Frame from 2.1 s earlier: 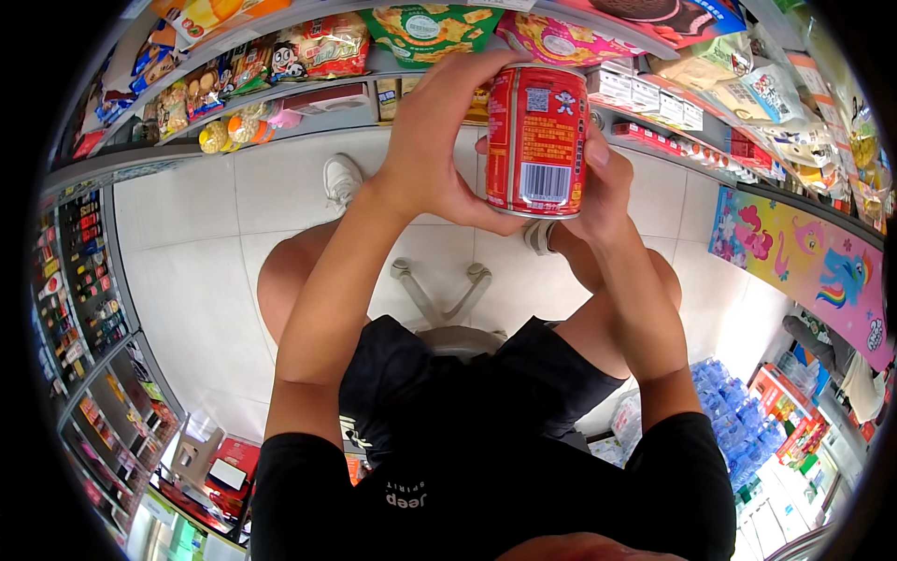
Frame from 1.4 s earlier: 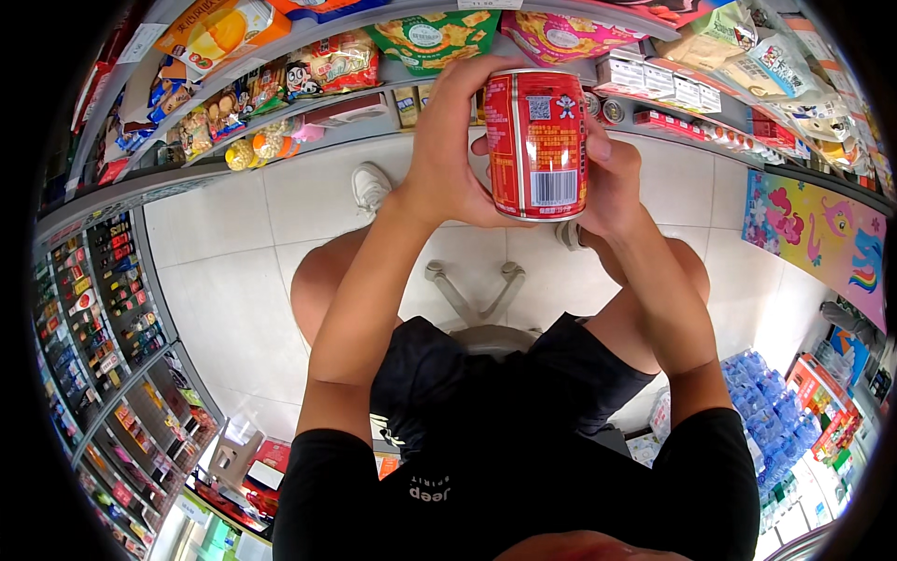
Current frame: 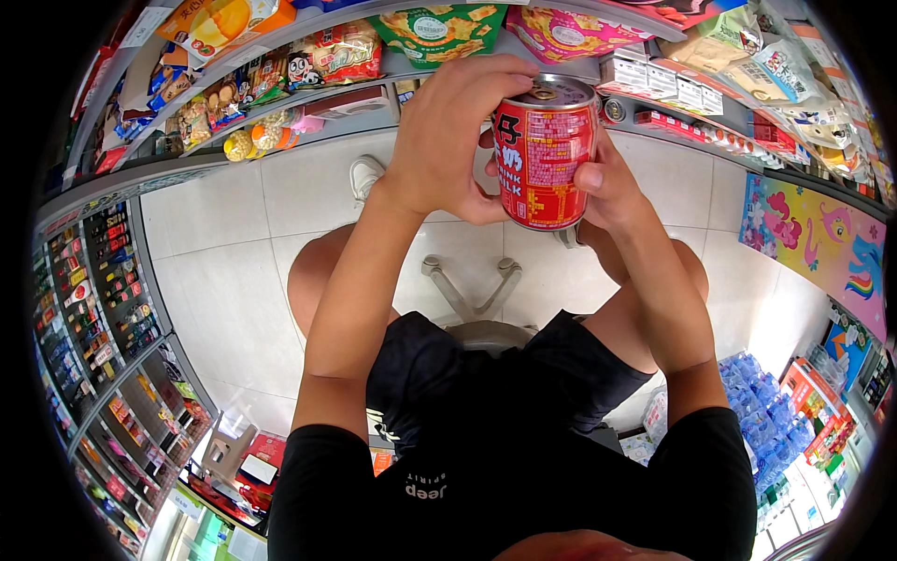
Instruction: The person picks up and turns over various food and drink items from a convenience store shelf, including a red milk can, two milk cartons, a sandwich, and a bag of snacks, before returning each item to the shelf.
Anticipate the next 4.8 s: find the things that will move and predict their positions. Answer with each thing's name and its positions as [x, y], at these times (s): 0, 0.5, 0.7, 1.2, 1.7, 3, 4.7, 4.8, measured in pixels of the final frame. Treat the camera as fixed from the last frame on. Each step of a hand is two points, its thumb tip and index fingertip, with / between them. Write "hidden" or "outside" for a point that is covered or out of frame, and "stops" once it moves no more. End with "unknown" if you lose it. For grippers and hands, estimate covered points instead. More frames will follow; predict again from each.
red milk can: [545, 151] [545, 139] [544, 131] [542, 125] [542, 123] [546, 133] [537, 100] [537, 100]
left hand: [528, 176]/[530, 82] [536, 189]/[519, 68] [542, 190]/[522, 63] [533, 180]/[512, 49] [536, 183]/[508, 45] [543, 184]/[535, 52] [541, 173]/[521, 26] [541, 170]/[522, 23]
right hand: [571, 169]/[516, 110] [581, 131]/[515, 104] [587, 120]/[517, 102] [577, 128]/[513, 104] [579, 175]/[512, 102] [584, 190]/[514, 102] [557, 146]/[525, 87] [558, 141]/[523, 88]

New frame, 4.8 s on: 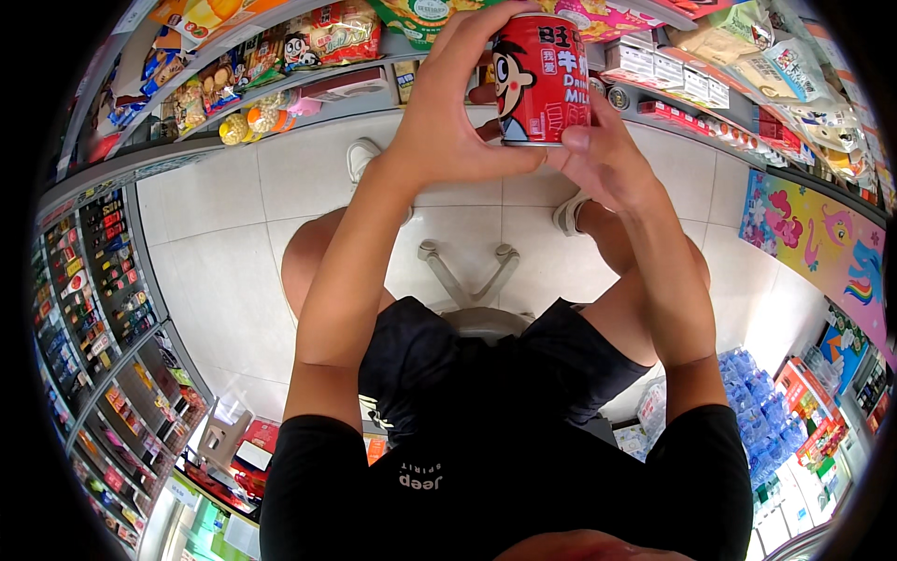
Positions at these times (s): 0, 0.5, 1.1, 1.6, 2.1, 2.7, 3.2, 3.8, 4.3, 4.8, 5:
red milk can: [541, 80] [542, 82] [533, 85] [527, 87] [508, 90] [514, 94] [511, 98] [542, 104] [580, 152] [630, 105] [624, 97]
left hand: [544, 153]/outside [540, 139]/outside [534, 146]/[541, 12] [544, 157]/[517, 9] [531, 151]/outside [522, 142]/[528, 4] [532, 157]/[536, 9] [532, 133]/[546, 38] [510, 185]/[523, 129] [496, 176]/[490, 142] [493, 175]/[487, 141]
right hand: [563, 123]/[527, 69] [565, 78]/[516, 68] [535, 100]/[515, 79] [547, 124]/[518, 77] [536, 143]/[507, 90] [514, 115]/[511, 79] [567, 104]/[506, 81] [525, 101]/[546, 67] [551, 148]/[578, 126] [609, 101]/[641, 96] [606, 90]/[640, 88]

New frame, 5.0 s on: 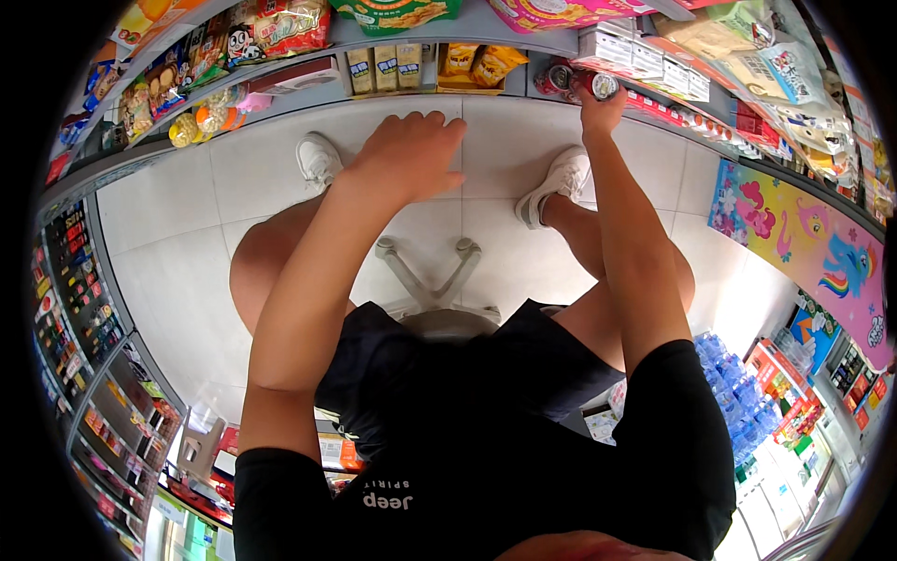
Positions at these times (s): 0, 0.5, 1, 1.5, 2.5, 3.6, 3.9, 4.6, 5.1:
pink and white peach milk carton: [605, 49] [605, 49] [605, 49] [605, 49] [608, 51] [584, 149] [574, 125] [526, 128] [535, 157]
left hand: [450, 174]/[445, 136] [447, 168]/[444, 133] [453, 166]/[454, 125] [457, 170]/[455, 135] [454, 175]/[450, 139] [536, 94]/[585, 128] [495, 58]/[587, 106] [440, 74]/[543, 107] [464, 106]/[554, 136]
right hand: [575, 79]/[612, 77] [565, 66]/[600, 63] [587, 102]/[623, 91] [635, 76]/[648, 59] [614, 60]/[614, 31] [629, 91]/[591, 76] [657, 51]/[590, 49] [575, 63]/[540, 77] [573, 100]/[549, 115]

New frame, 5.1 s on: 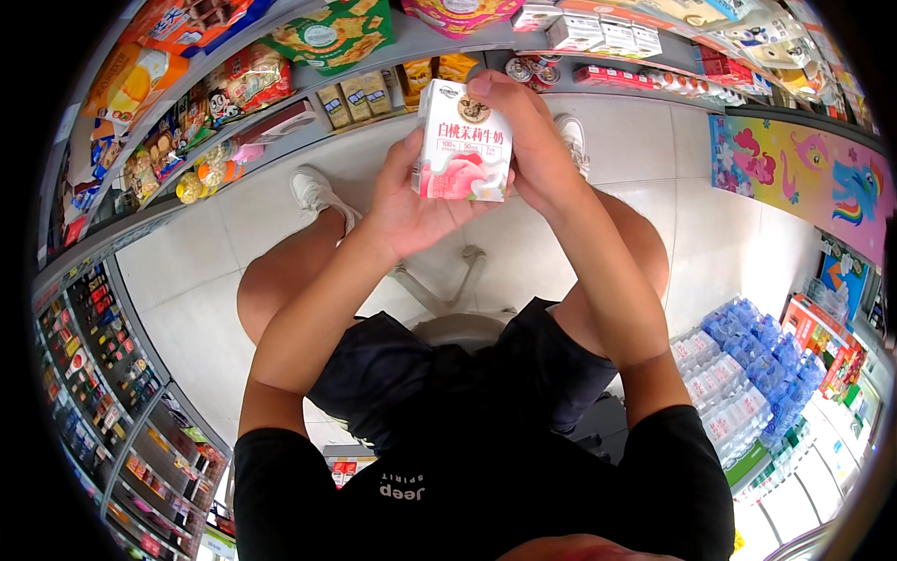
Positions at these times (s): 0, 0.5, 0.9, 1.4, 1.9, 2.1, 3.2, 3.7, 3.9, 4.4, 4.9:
pink and white peach milk carton: [464, 142] [470, 126] [434, 72] [406, 56] [401, 54] [413, 76] [421, 65] [438, 49] [448, 34] [440, 37] [438, 38]
left hand: [393, 116]/[486, 121] [395, 109]/[481, 102] [442, 74]/[429, 43] [438, 69]/[380, 31] [436, 83]/[354, 30] [441, 107]/[351, 38] [454, 122]/[371, 30] [356, 44]/[388, 14] [370, 35]/[407, 17] [381, 40]/[446, 22] [371, 37]/[450, 25]
right hand: [475, 81]/[466, 102] [484, 70]/[464, 62] [463, 115]/[468, 0] [423, 100]/[424, 5] [424, 85]/[425, 28] [427, 93]/[434, 69] [430, 101]/[462, 45] [447, 105]/outside [450, 93]/outside [446, 95]/outside [433, 71]/[457, 3]

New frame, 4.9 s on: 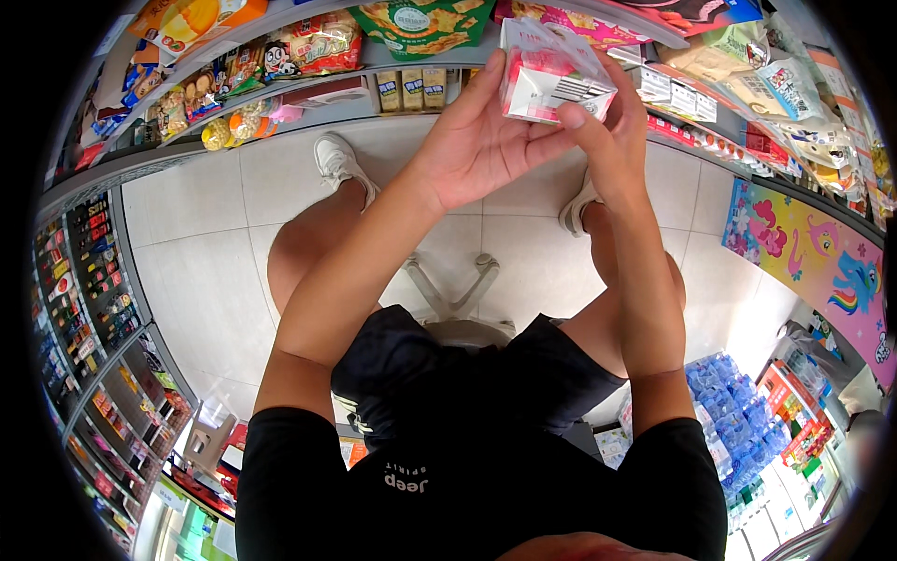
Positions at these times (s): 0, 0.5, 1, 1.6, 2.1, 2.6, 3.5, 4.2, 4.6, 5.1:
pink and white peach milk carton: [554, 74] [554, 75] [558, 73] [539, 88] [548, 81] [570, 100] [628, 80] [622, 76] [615, 75] [612, 72]
left hand: [486, 47]/[560, 60] [486, 47]/[559, 63] [491, 43]/[561, 55] [547, 87]/[521, 53] [530, 55]/[527, 35] [566, 114]/[554, 69] [511, 173]/[510, 144] [504, 179]/[507, 148] [500, 186]/[505, 159] [497, 185]/[499, 159]
right hand: [546, 109]/[575, 41] [553, 100]/[575, 40] [575, 108]/[576, 36] [562, 107]/[570, 34] [608, 86]/[568, 41] [576, 128]/[601, 72] [617, 79]/[650, 71] [606, 84]/[648, 65] [619, 84]/[631, 57] [618, 81]/[627, 56]

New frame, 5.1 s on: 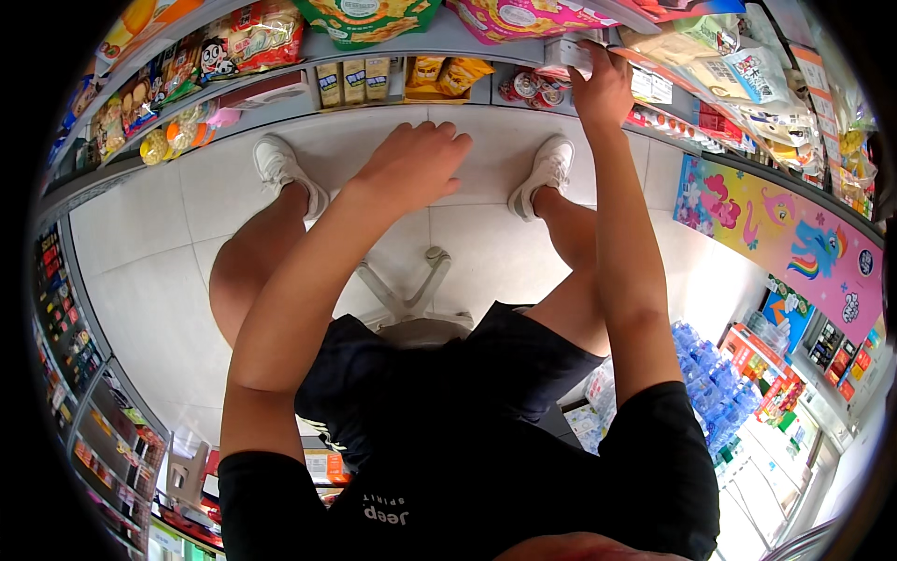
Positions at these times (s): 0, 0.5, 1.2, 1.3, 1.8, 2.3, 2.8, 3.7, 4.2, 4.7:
green and white grape milk carton: [640, 82] [640, 82] [640, 82] [640, 82] [641, 82] [646, 85] [638, 146] [536, 152] [514, 92] [515, 111]
left hand: [448, 176]/[450, 149] [455, 176]/[452, 150] [453, 175]/[452, 152] [452, 175]/[451, 152] [448, 176]/[451, 148] [451, 176]/[454, 151] [531, 165]/[530, 112] [437, 72]/[571, 120] [409, 33]/[538, 62] [417, 38]/[538, 93]
right hand: [573, 64]/[584, 38] [605, 80]/[625, 54] [635, 94]/[651, 70] [638, 94]/[654, 71] [637, 89]/[644, 63] [647, 93]/[654, 69] [655, 160]/[659, 114] [647, 109]/[532, 58] [532, 183]/[537, 26] [489, 171]/[551, 47]

